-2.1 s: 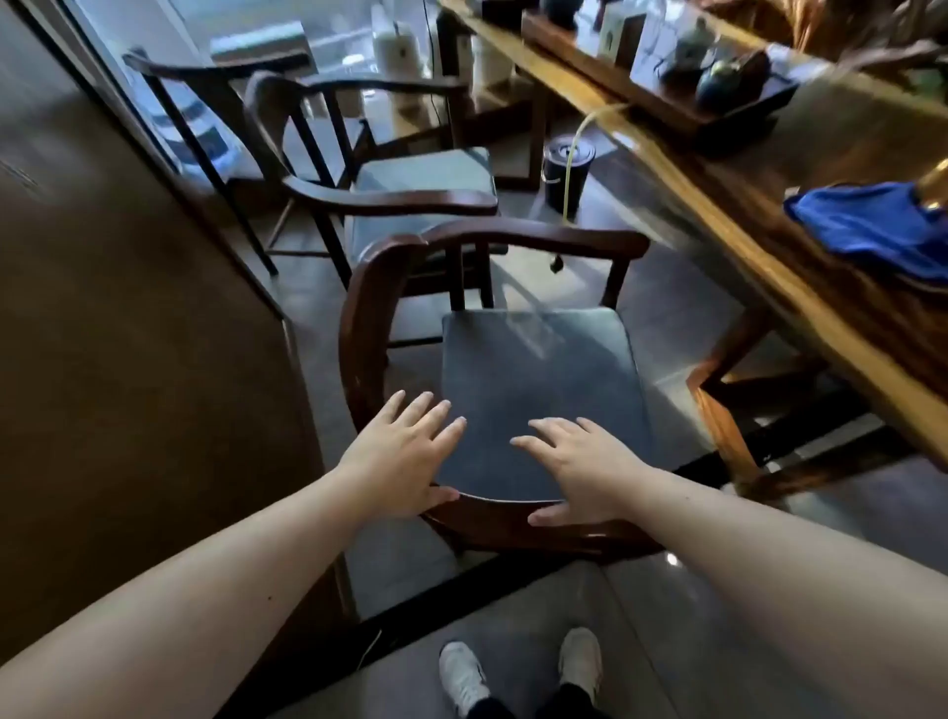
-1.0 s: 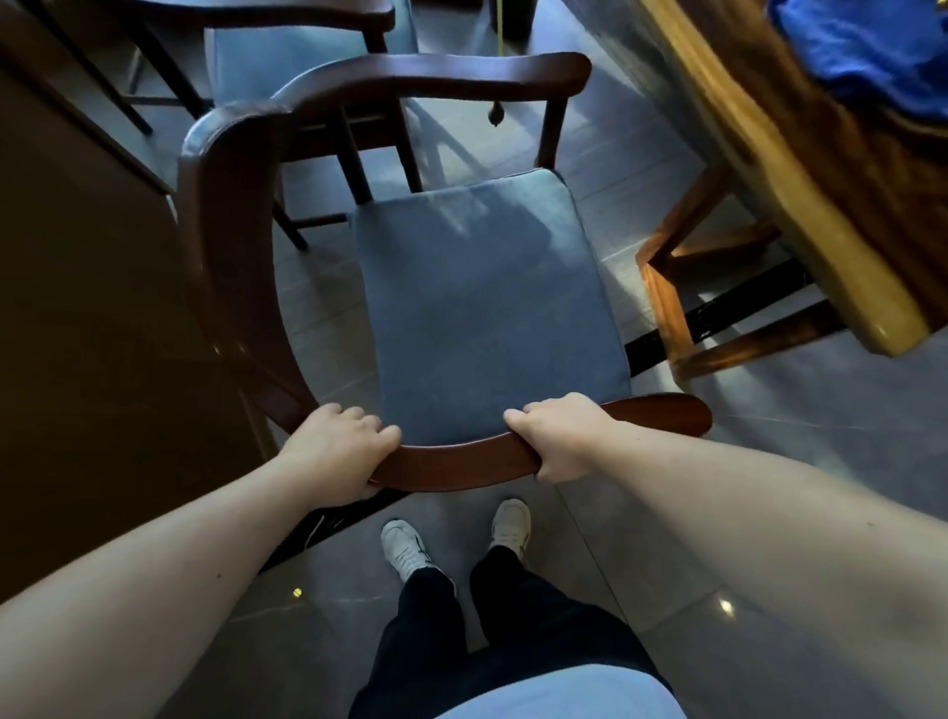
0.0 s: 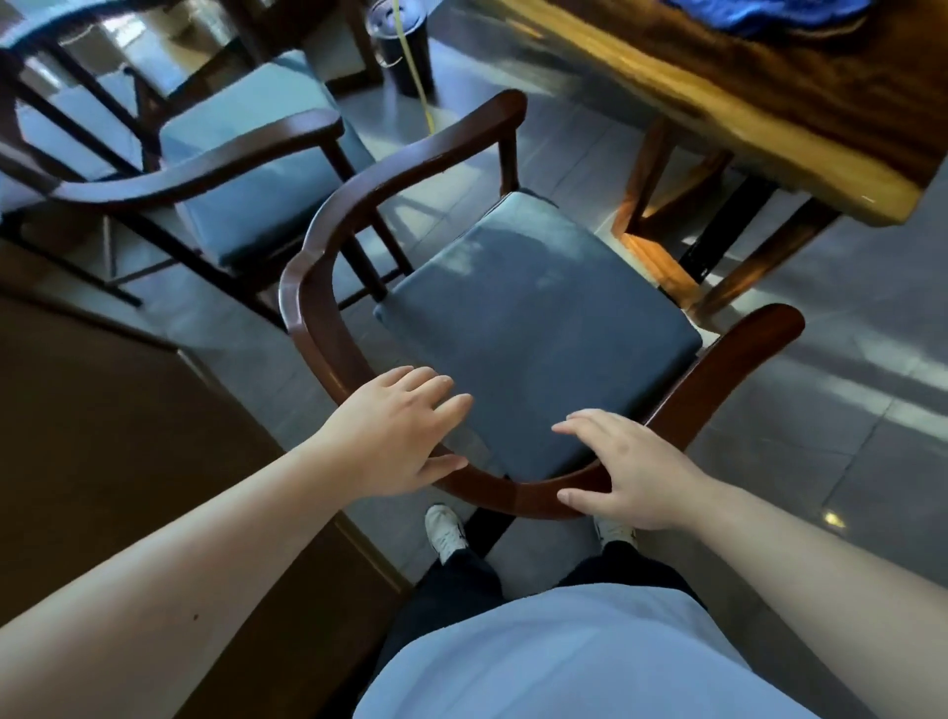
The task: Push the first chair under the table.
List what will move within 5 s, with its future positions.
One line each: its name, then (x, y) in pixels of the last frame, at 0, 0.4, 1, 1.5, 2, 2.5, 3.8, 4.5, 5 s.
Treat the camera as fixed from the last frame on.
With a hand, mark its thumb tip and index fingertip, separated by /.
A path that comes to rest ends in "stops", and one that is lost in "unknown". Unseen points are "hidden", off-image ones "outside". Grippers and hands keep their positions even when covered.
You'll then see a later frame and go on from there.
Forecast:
wooden armchair with blue cushion: (533, 326) (533, 326) (533, 326) (516, 321) (513, 323) (518, 326) (562, 308) (561, 284) (562, 269)
left hand: (466, 459)/(462, 398) (391, 403)/(404, 347) (319, 396)/(386, 333) (317, 351)/(338, 353) (303, 356)/(322, 351) (324, 357)/(344, 354) (418, 366)/(447, 351) (386, 289)/(415, 292) (390, 266)/(416, 262)
right hand: (559, 490)/(552, 423) (490, 463)/(513, 398) (431, 449)/(491, 381) (423, 482)/(433, 436) (425, 470)/(430, 440) (438, 474)/(441, 451) (569, 465)/(560, 434) (515, 389)/(526, 384) (515, 381)/(524, 357)

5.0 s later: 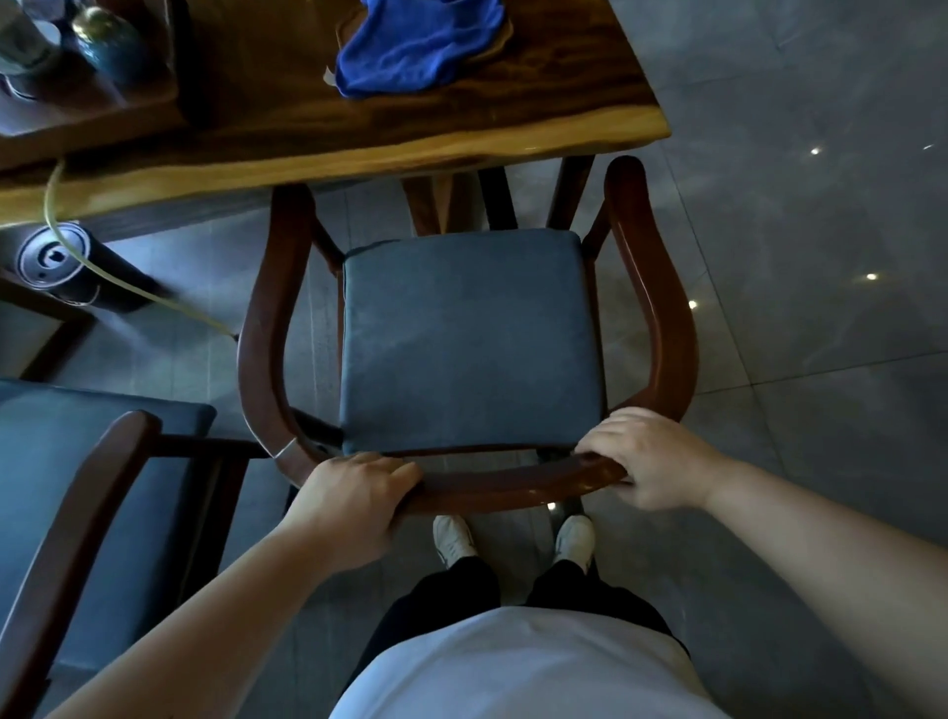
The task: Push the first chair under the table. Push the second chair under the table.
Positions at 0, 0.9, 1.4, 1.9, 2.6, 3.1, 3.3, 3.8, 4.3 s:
wooden armchair with blue cushion: (471, 344) (490, 333) (493, 338) (274, 386) stops
wooden armchair with blue cushion: (81, 526) (81, 526) (81, 526) (81, 526) (81, 526) (81, 526) (81, 526) (83, 501) (106, 465)
left hand: (397, 514)/(415, 484) (515, 501)/(508, 483) (525, 493)/(515, 477) (478, 522)/(437, 438) outside outside outside outside (112, 571)/(73, 570)
right hand: (597, 488)/(577, 460) (697, 419)/(673, 412) (683, 423)/(633, 403) (555, 512)/(487, 433) (152, 656)/(38, 619) (60, 641)/outside (82, 620)/outside (81, 585)/(46, 583) (138, 456)/(119, 458)

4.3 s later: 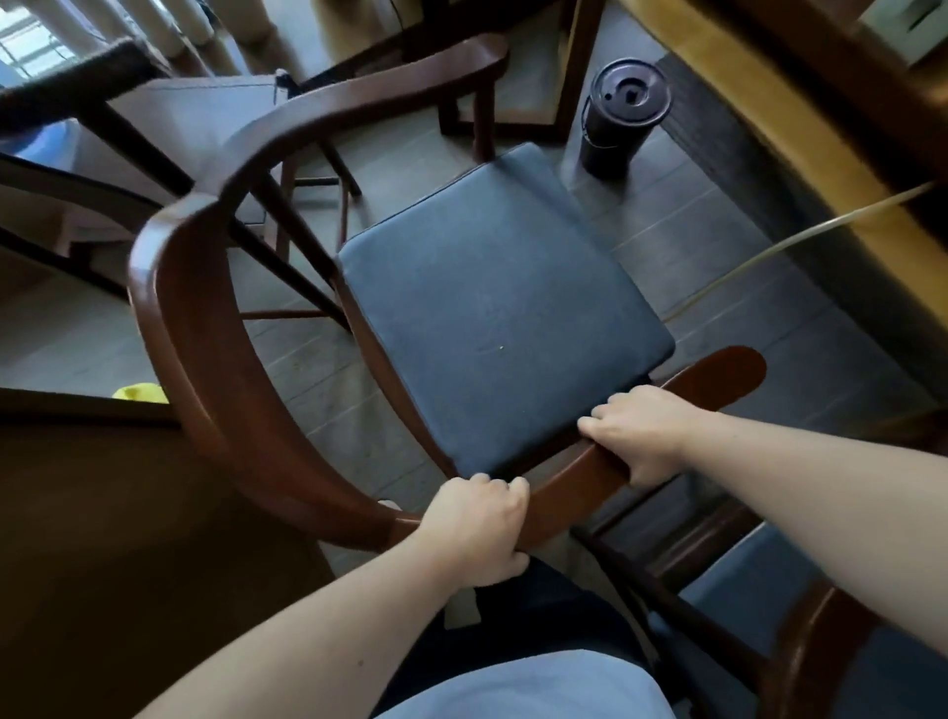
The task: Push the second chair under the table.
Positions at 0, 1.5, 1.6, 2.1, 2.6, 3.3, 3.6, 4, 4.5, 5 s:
wooden armchair with blue cushion: (496, 304) (496, 309) (498, 308) (497, 306) (501, 302) (525, 280) (544, 280) (565, 275) (580, 324) (603, 320)
left hand: (525, 546)/(510, 505) (158, 308)/(210, 299) (159, 288)/(217, 282) (188, 294)/(219, 297) (193, 272)/(223, 272) (245, 257)/(254, 243) (288, 285)/(296, 267) (309, 233)/(326, 225) (340, 328)/(350, 307) (384, 343)/(394, 318)
right hand: (622, 470)/(601, 436) (291, 537)/(312, 476) (291, 527)/(313, 471) (271, 487)/(314, 459) (280, 453)/(312, 441) (329, 411)/(367, 403) (381, 423)/(418, 419) (390, 396)/(426, 389) (423, 502)/(463, 483) (439, 442)/(480, 461)

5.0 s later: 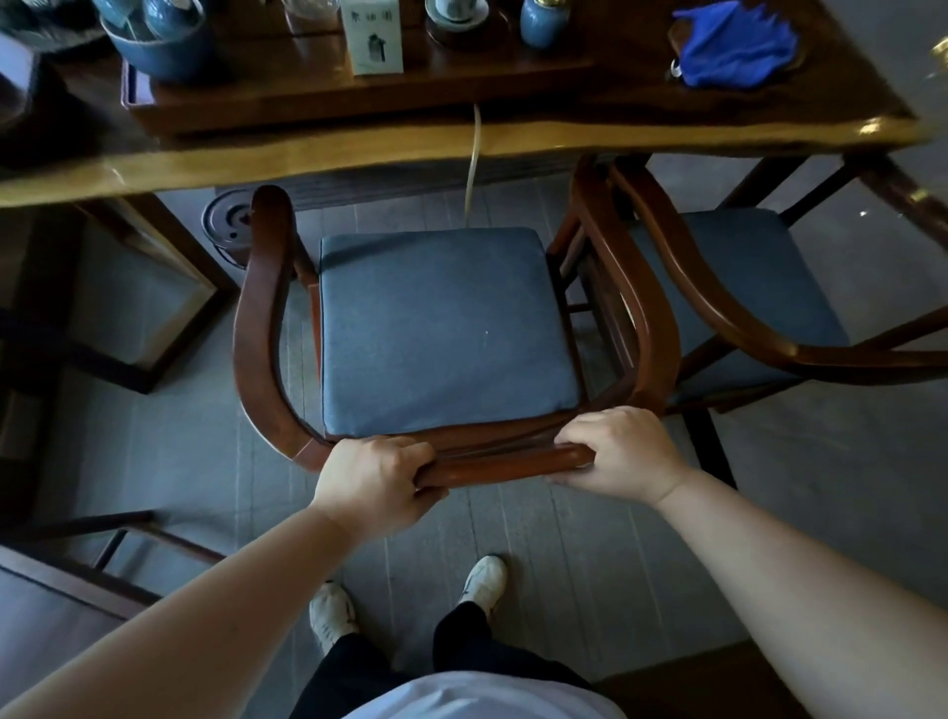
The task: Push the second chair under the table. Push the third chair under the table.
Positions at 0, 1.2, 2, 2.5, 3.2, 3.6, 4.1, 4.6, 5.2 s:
wooden armchair with blue cushion: (444, 331) (464, 333) (356, 335) stops
wooden chair with curved backrest and bare seat: (52, 623) (52, 623) (52, 623) (52, 623) outside outside outside outside outside
left hand: (441, 490)/(417, 476) (493, 463)/(470, 444) (305, 573)/(262, 483) outside outside outside outside outside outside
right hand: (542, 472)/(560, 451) (584, 453)/(591, 430) (414, 548)/(372, 455) outside outside outside outside (26, 715)/(22, 716) (36, 716)/(40, 679)

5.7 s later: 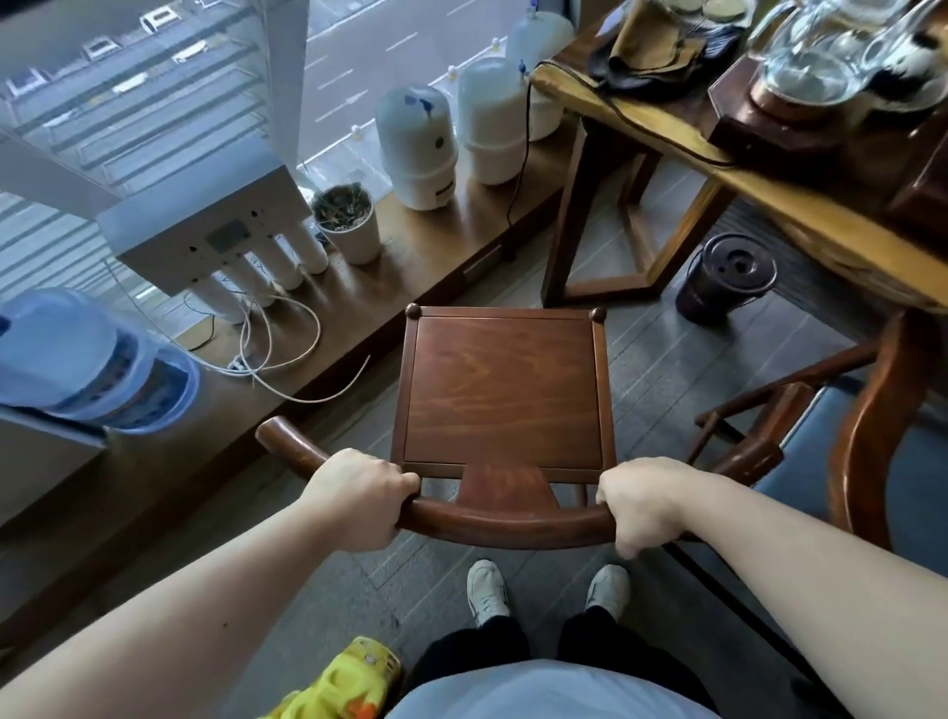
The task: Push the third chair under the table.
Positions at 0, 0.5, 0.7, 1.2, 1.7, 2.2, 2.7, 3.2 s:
wooden chair with curved backrest and bare seat: (504, 393) (582, 383) (595, 379) (590, 359) (621, 347) (625, 347) (636, 344) (639, 345)
left hand: (397, 515)/(404, 500) (473, 437)/(485, 426) (482, 417)/(495, 412) (472, 354)/(482, 355) (504, 319)/(516, 315) (520, 314)/(532, 318) (533, 309)/(541, 308) (538, 310)/(556, 304)
right hand: (622, 553)/(616, 535) (684, 548)/(686, 535) (687, 531)/(687, 517) (639, 491)/(642, 480) (647, 459)/(662, 449) (667, 454)/(674, 442) (677, 444)/(684, 432) (676, 441)/(691, 420)

